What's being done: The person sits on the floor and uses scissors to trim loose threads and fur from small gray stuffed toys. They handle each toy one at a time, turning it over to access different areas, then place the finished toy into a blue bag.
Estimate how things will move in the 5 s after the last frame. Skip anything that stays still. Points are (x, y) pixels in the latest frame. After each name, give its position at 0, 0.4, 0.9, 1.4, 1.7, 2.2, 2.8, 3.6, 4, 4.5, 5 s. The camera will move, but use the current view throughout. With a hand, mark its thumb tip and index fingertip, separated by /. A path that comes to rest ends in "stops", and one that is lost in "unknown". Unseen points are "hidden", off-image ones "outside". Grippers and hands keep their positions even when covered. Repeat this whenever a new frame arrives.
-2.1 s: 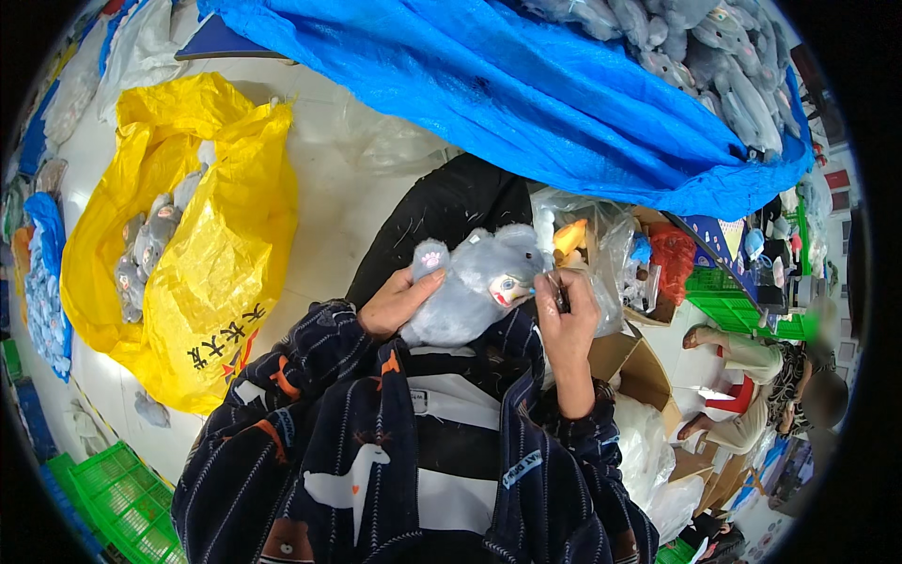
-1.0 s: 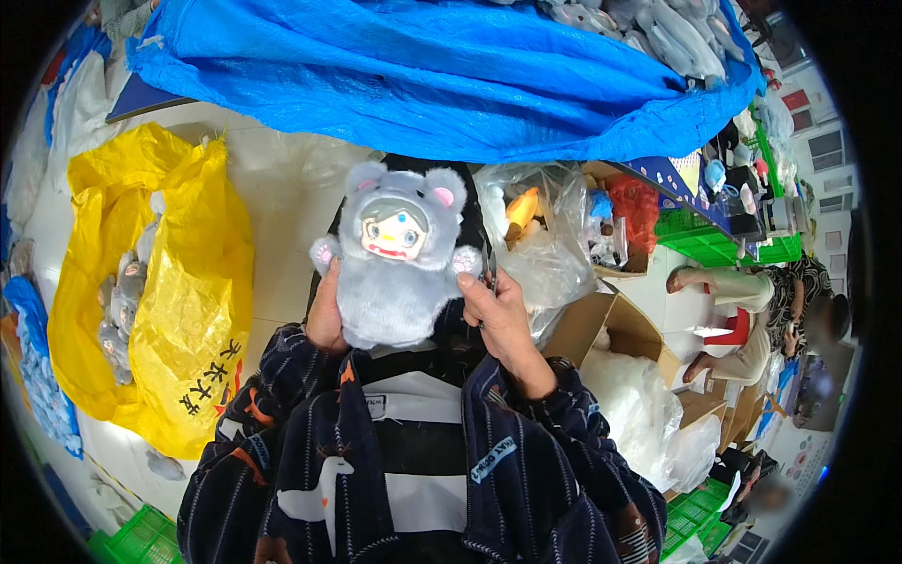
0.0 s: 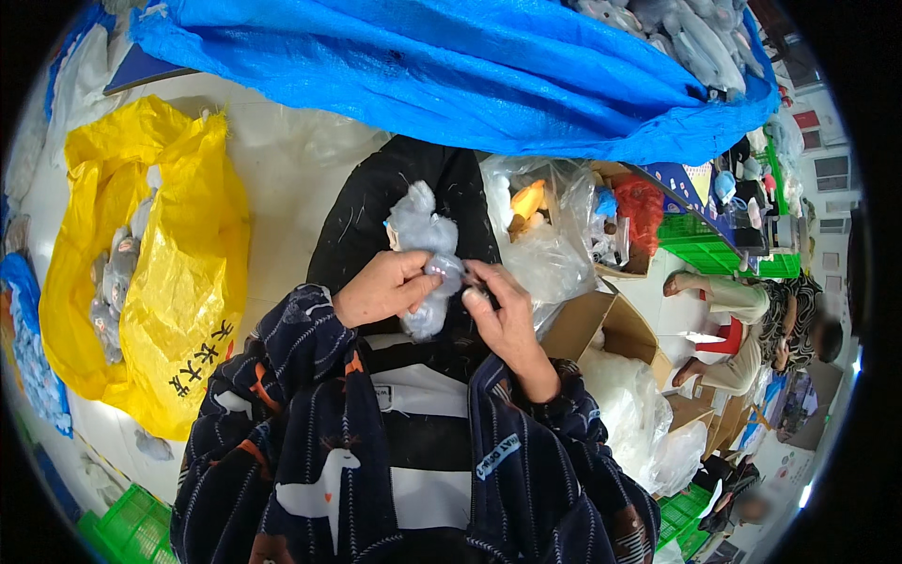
gray plush bear toy with doll face: (424, 259) (420, 259) (421, 260) (418, 259) (425, 255) (433, 279) (429, 293) (429, 287) (433, 271) (426, 246) (409, 243)
small metal thread scissors: (474, 282) (468, 271) (503, 267) (500, 294) (519, 256) (483, 286) (447, 320) (500, 300) (527, 251) (505, 258) (433, 323)
left hand: (437, 283)/(441, 285) (438, 282)/(439, 279) (439, 285)/(439, 283) (431, 288)/(433, 283) (413, 318)/(385, 303) (402, 328)/(370, 329) (393, 325)/(373, 318) (390, 309)/(384, 288) (391, 292)/(388, 269) (416, 273)/(425, 252) (417, 256)/(425, 242)
right hand: (463, 290)/(467, 265) (466, 287)/(478, 257) (476, 287)/(478, 256) (476, 283)/(476, 297) (499, 262)/(501, 239) (475, 293)/(468, 273) (440, 329)/(438, 314) (483, 302)/(485, 283) (498, 264)/(496, 260) (471, 247)/(470, 234) (435, 321)/(435, 287)

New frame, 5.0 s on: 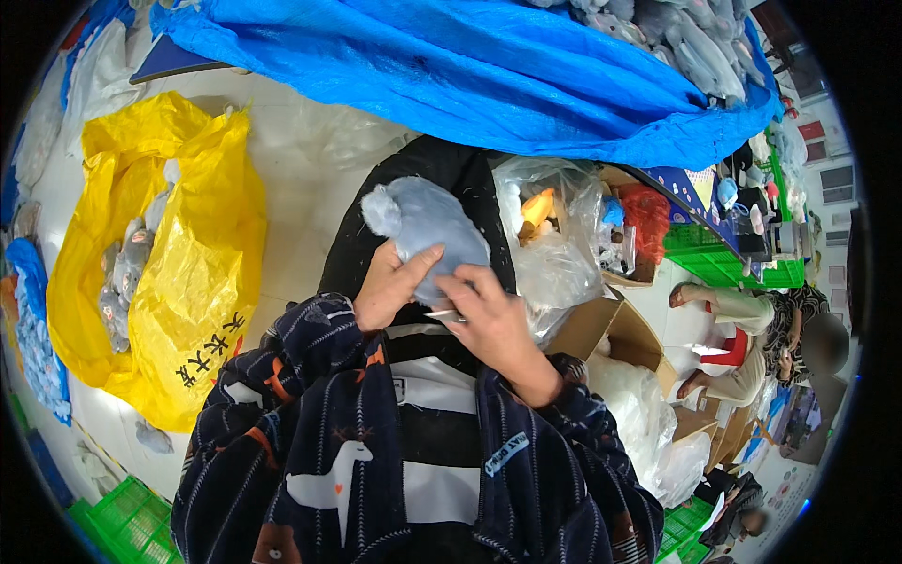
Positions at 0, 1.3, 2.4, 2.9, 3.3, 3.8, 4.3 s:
gray plush bear toy with doll face: (427, 237) (42, 244) hidden hidden hidden hidden hidden
gray plush bear toy with doll face: hidden hidden (475, 191) (434, 268) (450, 272) (464, 269) (479, 256)
small metal thread scissors: (447, 314) (632, 100) (537, 330) (515, 306) (529, 293) (531, 293) (461, 307)
left hand: (434, 249)/(441, 238) (114, 275)/(100, 251) (432, 318)/(401, 201) (398, 292)/(393, 229) (404, 285)/(404, 265) (432, 295)/(426, 292) (454, 278)/(452, 285)
right hand: (449, 314)/(450, 279) (600, 89)/(608, 74) (493, 320)/(509, 300) (482, 315)/(491, 295) (493, 296)/(505, 284) (504, 294)/(501, 271) (471, 301)/(464, 274)

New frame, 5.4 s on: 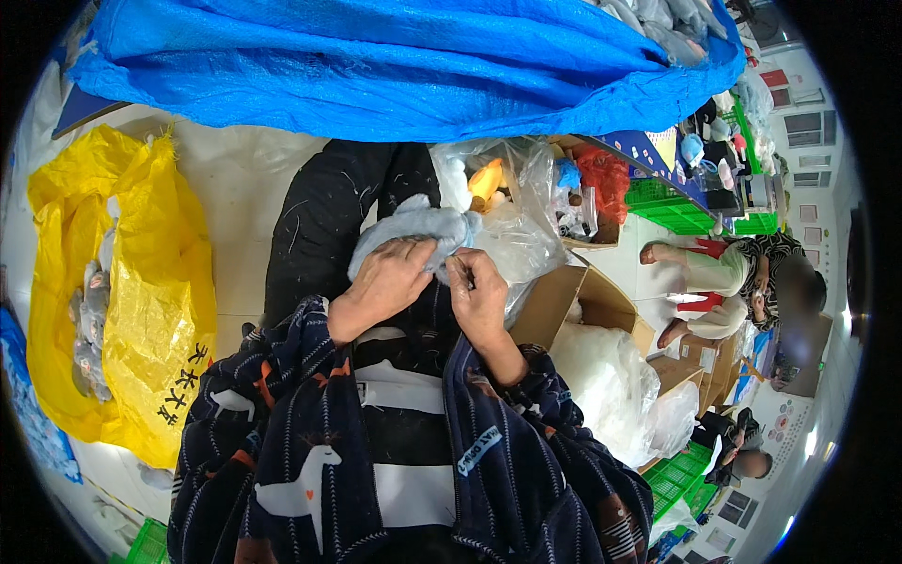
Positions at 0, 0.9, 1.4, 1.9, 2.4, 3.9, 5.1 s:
gray plush bear toy with doll face: (417, 237) (442, 268) (405, 286) (428, 269) (364, 275) (382, 272) (375, 273)
small metal thread scissors: (467, 275) (514, 267) (468, 263) (478, 279) (443, 234) (481, 216) (381, 262)
left hand: (426, 274)/(430, 246) (422, 285)/(423, 252) (391, 316)/(411, 301) (401, 282)/(407, 253) (329, 241)/(344, 236) (351, 267)/(360, 259) (355, 275)/(363, 260)
right hand: (450, 273)/(458, 263) (493, 260)/(496, 262) (450, 272)/(450, 274) (454, 273)/(462, 258) (407, 241)/(409, 239) (451, 208)/(447, 220) (383, 280)/(388, 248)

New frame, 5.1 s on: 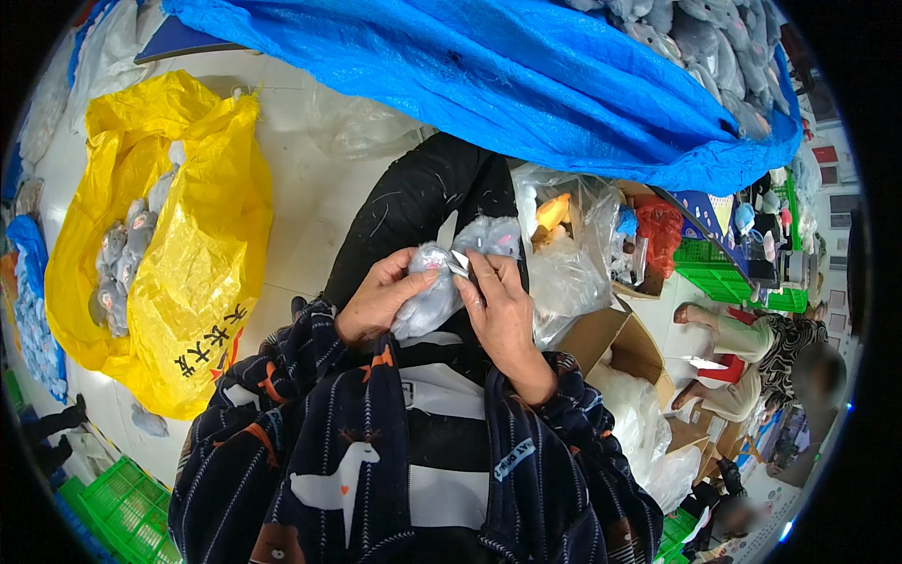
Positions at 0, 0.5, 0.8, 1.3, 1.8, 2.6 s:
gray plush bear toy with doll face: (451, 275) (449, 283) (448, 290) (444, 295) (457, 287) (449, 264)
small metal thread scissors: (461, 265) (463, 271) (462, 274) (460, 277) (517, 266) hidden
left hand: (433, 272)/(442, 261) (440, 288)/(449, 277) (446, 293)/(452, 287) (444, 297)/(445, 294) (444, 295)/(447, 293) (426, 271)/(428, 256)
right hand: (459, 282)/(470, 254) (464, 288)/(470, 257) (466, 291)/(469, 259) (469, 289)/(468, 260) (505, 257)/(487, 245) (560, 241)/(556, 249)

